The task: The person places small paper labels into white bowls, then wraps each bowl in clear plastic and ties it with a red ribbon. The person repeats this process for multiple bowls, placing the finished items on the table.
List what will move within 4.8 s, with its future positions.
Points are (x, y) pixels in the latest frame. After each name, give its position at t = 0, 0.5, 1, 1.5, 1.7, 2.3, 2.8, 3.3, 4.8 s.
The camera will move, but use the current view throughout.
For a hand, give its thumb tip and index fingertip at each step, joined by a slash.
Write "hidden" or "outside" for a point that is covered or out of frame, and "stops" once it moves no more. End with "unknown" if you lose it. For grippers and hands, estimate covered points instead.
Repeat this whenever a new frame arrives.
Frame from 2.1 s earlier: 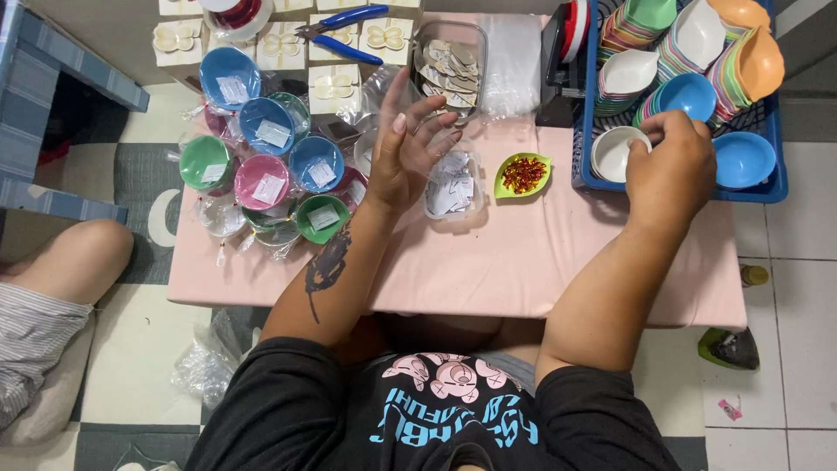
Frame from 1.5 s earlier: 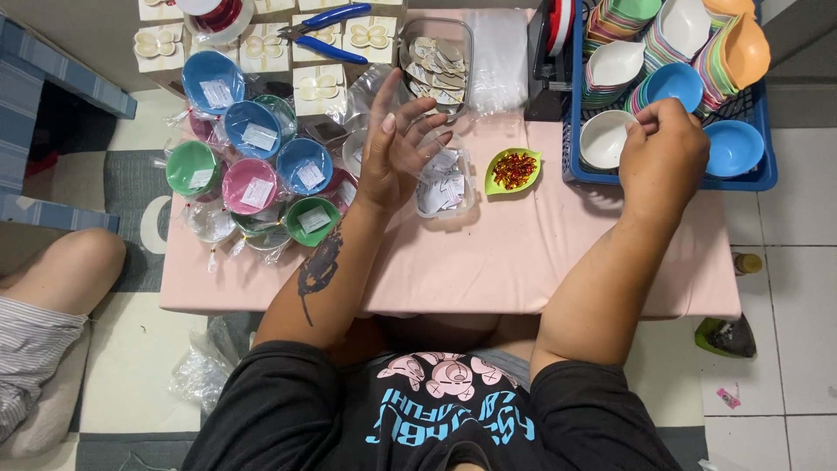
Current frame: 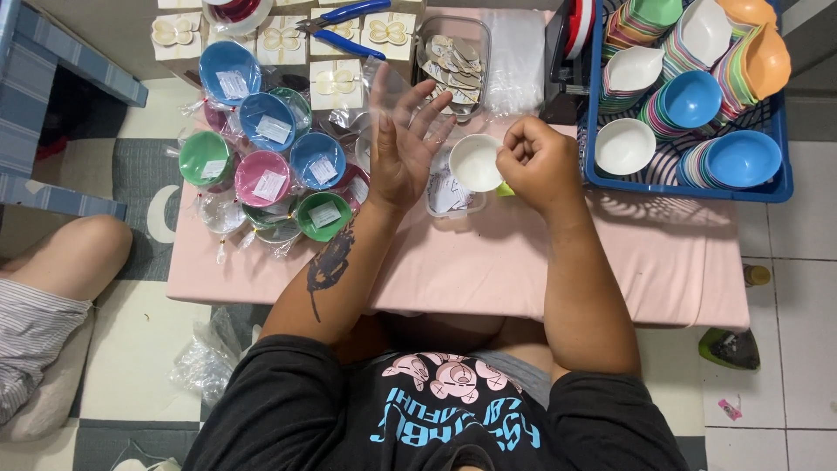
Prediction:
small white bowl: (477, 162) (459, 153) (452, 144) (437, 131) (447, 136) (449, 124) (453, 126) (457, 131) (391, 95)
clear plastic bag: (375, 102) (386, 96) (392, 99) (408, 109) (431, 124) (430, 110) (436, 114) (439, 126) (384, 106)
left hand: (384, 118)/(381, 68) (405, 119)/(393, 69) (426, 130)/(404, 71) (439, 138)/(415, 76) (456, 149)/(427, 81) (434, 124)/(427, 80) (433, 132)/(432, 79) (438, 141)/(432, 79) (428, 125)/(377, 85)
right hand: (506, 155)/(507, 154) (484, 145)/(486, 145) (477, 139)/(481, 137) (474, 137)/(467, 132) (475, 136)/(470, 134) (494, 123)/(491, 120) (497, 125)/(495, 126) (486, 134)/(486, 128) (448, 177)/(448, 162)

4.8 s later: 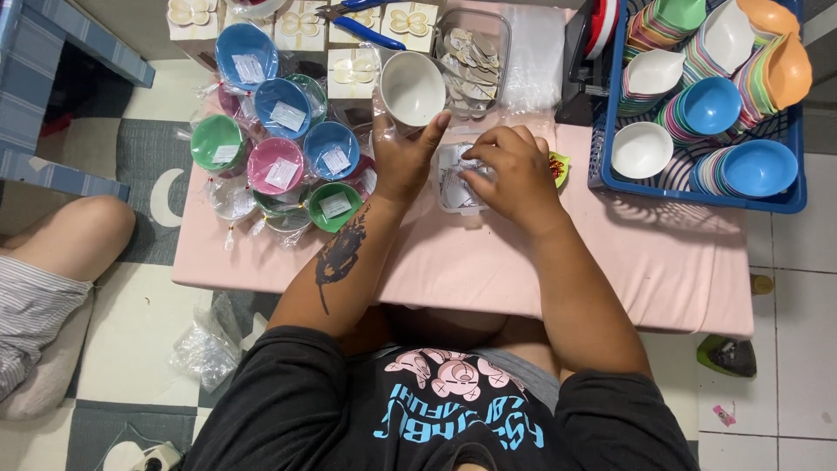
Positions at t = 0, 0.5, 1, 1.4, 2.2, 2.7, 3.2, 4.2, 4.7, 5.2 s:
small white bowl: (412, 89) (430, 95) (428, 94) (426, 95) (412, 87) (414, 83) (411, 84) (448, 99) (453, 106) (462, 112)
clear plastic bag: (404, 99) (417, 95) (416, 94) (415, 95) (415, 104) (417, 102) (417, 102) (445, 103) (451, 106) (463, 116)
small paper label: hidden hidden (473, 176) (480, 158) (483, 149) (478, 146) (486, 136) (485, 112) (486, 113) (474, 116)
left hand: (448, 121)/(397, 77) (462, 131)/(413, 79) (455, 132)/(420, 88) (452, 129)/(421, 88) (435, 116)/(414, 83) (436, 113)/(415, 81) (430, 111)/(424, 79) (468, 130)/(450, 102) (476, 140)/(452, 109) (494, 147)/(467, 108)
right hand: (464, 175)/(465, 159) (459, 189)/(465, 177) (478, 174)/(478, 166) (482, 158)/(477, 155) (495, 140)/(496, 141) (490, 150)/(490, 137) (503, 142)/(505, 131) (518, 143)/(502, 119) (498, 147)/(496, 120) (481, 153)/(481, 122)

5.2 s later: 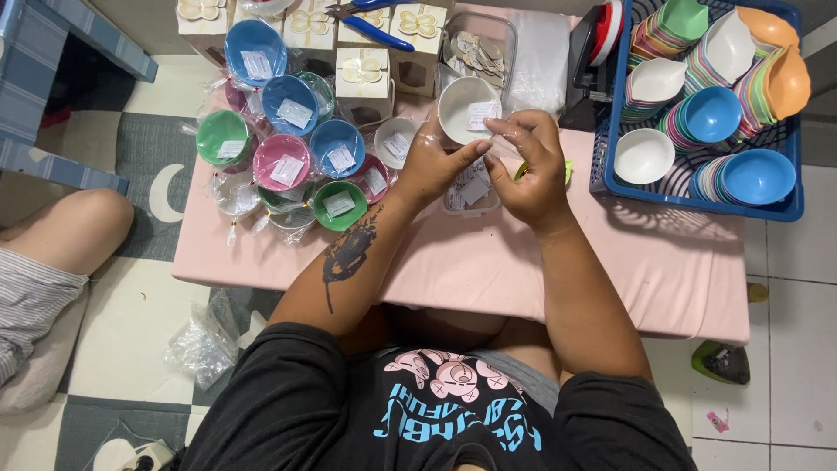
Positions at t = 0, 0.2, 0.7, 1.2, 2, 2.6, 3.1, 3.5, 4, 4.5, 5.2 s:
small white bowl: (468, 111) (470, 113) (478, 118) (473, 114) (482, 125) (472, 142) (465, 136) (469, 138) (469, 144) (463, 148) (460, 149)
clear plastic bag: (469, 115) (473, 117) (483, 130) (481, 119) (499, 124) (492, 134) (502, 123) (500, 129) (498, 139) (490, 148) (487, 150)
small paper label: (481, 115) (481, 117) (470, 121) (468, 113) (486, 123) (471, 137) hidden hidden hidden hidden hidden
left hand: (499, 147)/(473, 107) (497, 149)/(472, 106) (492, 156)/(473, 98) (492, 152)/(469, 98) (473, 133)/(465, 86) (502, 167)/(483, 94) (497, 146)/(479, 96) (492, 156)/(486, 103) (479, 152)/(495, 112) (472, 163)/(478, 133) (475, 164)/(473, 142)
right hand: (486, 152)/(488, 121) (488, 148)/(492, 116) (479, 152)/(482, 131) (517, 138)/(500, 134) (531, 126)/(534, 120) (525, 130)/(522, 128) (565, 112)/(589, 81) (511, 127)/(515, 110) (507, 135)/(510, 125) (508, 137)/(513, 134) (512, 139)/(519, 137)

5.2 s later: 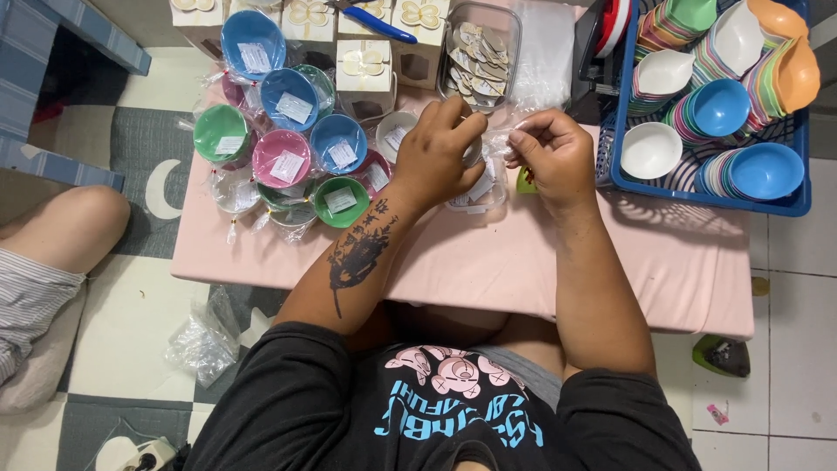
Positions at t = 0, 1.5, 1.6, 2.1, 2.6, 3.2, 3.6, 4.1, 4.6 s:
small white bowl: (460, 141) (458, 149) (458, 149) (464, 153) stops
left hand: (476, 157)/(474, 134) (479, 161)/(476, 138) (480, 159)/(478, 136) (484, 176)/(485, 145) (486, 176)/(486, 150) (487, 165)/(485, 142) (475, 150)/(476, 137) (477, 148)/(481, 141) (491, 154)/(486, 132)
right hand: (514, 131)/(520, 129) (512, 148)/(507, 122) (516, 153)/(506, 131) (486, 160)/(490, 163) (489, 154)/(494, 154) (496, 153)/(494, 152) (493, 151)/(497, 147) (497, 149)/(500, 142) (499, 143)/(497, 141)

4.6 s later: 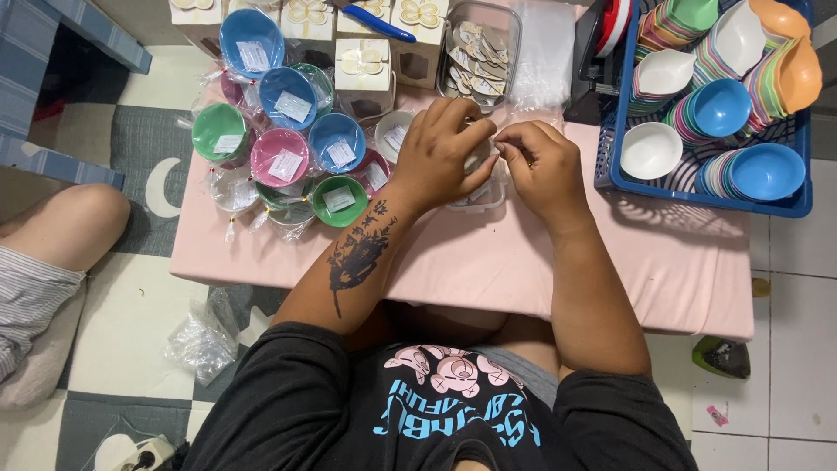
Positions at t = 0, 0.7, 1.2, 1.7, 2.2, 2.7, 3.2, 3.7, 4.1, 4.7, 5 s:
small white bowl: (471, 154) (470, 150) (470, 149) (470, 149) (469, 151) (472, 149) (481, 145) (479, 132) (478, 129) (492, 118) (472, 147)
clear plastic bag: (483, 153) (480, 151) (481, 153) (489, 150) (484, 153) (484, 150) (489, 144) (488, 133) (488, 133) (500, 120) (482, 145)
left hand: (493, 153)/(487, 131) (488, 144)/(506, 129) (493, 156)/(497, 144) (485, 147)/(486, 141) (489, 151)/(488, 139) (488, 148)/(489, 136) (492, 156)/(503, 112) (493, 149)/(499, 112) (499, 147)/(497, 125) (496, 138)/(498, 127) (492, 151)/(496, 133)
right hand: (500, 142)/(498, 140) (497, 144)/(494, 151) (498, 144)/(495, 155) (488, 154)/(494, 139) (493, 147)/(494, 148) (493, 151)/(495, 152) (509, 145)/(511, 148) (507, 136)/(513, 126) (509, 141)/(510, 136) (526, 124)/(524, 121) (508, 139)/(506, 141)

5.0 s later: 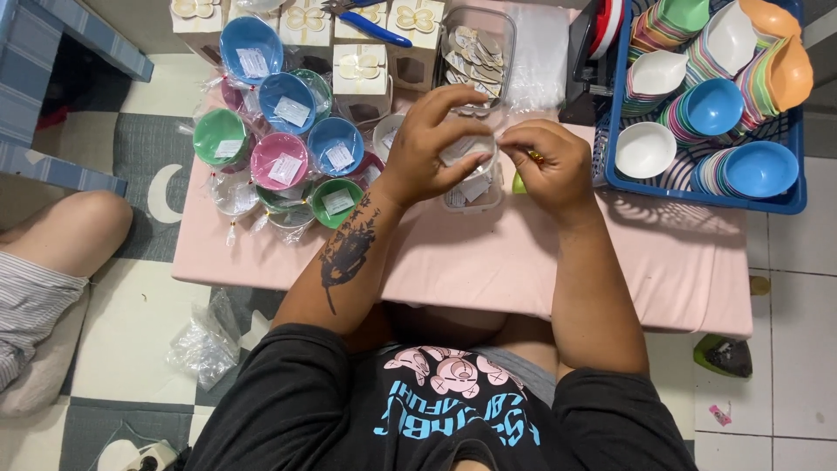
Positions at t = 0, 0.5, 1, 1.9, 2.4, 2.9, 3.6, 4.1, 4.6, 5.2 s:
small white bowl: (467, 148) (462, 172) (461, 174) (459, 173) (463, 175) (457, 176) (464, 175) (466, 174) (471, 174) (464, 165)
clear plastic bag: (477, 147) (470, 169) (470, 170) (478, 164) (472, 171) (473, 168) (473, 171) (474, 169) (479, 169) (475, 153)
left hand: (487, 152)/(491, 134) (488, 167)/(481, 154) (485, 168)/(488, 160) (483, 162)/(485, 161) (486, 163)/(486, 163) (480, 166)/(479, 168) (486, 163)/(491, 151) (485, 160)/(491, 151) (493, 159)/(498, 158) (482, 143)/(488, 142)
right hand: (503, 140)/(501, 142) (491, 149)/(487, 150) (495, 152)/(494, 150) (500, 150)/(510, 100) (500, 148)/(499, 145) (495, 163)/(493, 131) (497, 153)/(497, 149) (500, 146)/(498, 146) (515, 137)/(506, 130) (548, 144)/(541, 141)

